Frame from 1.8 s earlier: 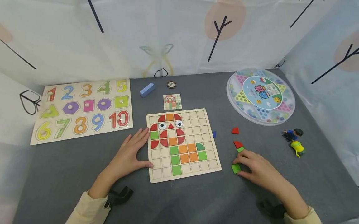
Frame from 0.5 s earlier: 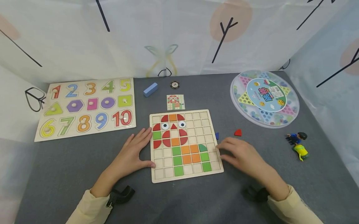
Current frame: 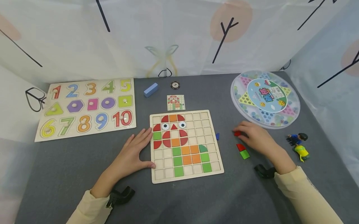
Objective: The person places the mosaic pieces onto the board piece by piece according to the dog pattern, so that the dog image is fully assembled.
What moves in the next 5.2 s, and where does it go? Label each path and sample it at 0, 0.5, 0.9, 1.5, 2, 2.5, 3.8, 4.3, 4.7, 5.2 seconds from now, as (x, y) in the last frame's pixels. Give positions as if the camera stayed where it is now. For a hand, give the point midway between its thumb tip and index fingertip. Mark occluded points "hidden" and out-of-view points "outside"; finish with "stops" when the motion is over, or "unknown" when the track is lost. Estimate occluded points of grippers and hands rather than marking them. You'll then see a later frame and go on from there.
red quarter-circle mosaic tile: (238, 133) (236, 132) (216, 128) (191, 124) stops
green square mosaic tile: (245, 154) (245, 154) (245, 154) (245, 154) (245, 154) (245, 154) (194, 131) stops
right hand: (233, 135) (231, 135) (210, 130) (185, 125) (199, 125) (236, 148) (191, 134) (187, 133) (225, 139) (235, 152)

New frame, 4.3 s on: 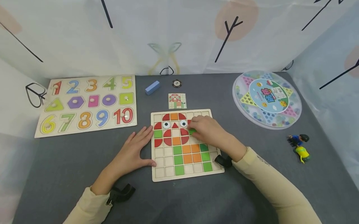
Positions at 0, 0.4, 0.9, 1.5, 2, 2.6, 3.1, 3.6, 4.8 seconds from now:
red quarter-circle mosaic tile: (242, 148) (242, 148) (241, 149) (239, 151) (236, 148) (236, 149) (227, 142) (195, 140) (194, 140)
right hand: (188, 133) (226, 139) (236, 152) (235, 152) (233, 152) (235, 151) (225, 146) (194, 142) (215, 138)

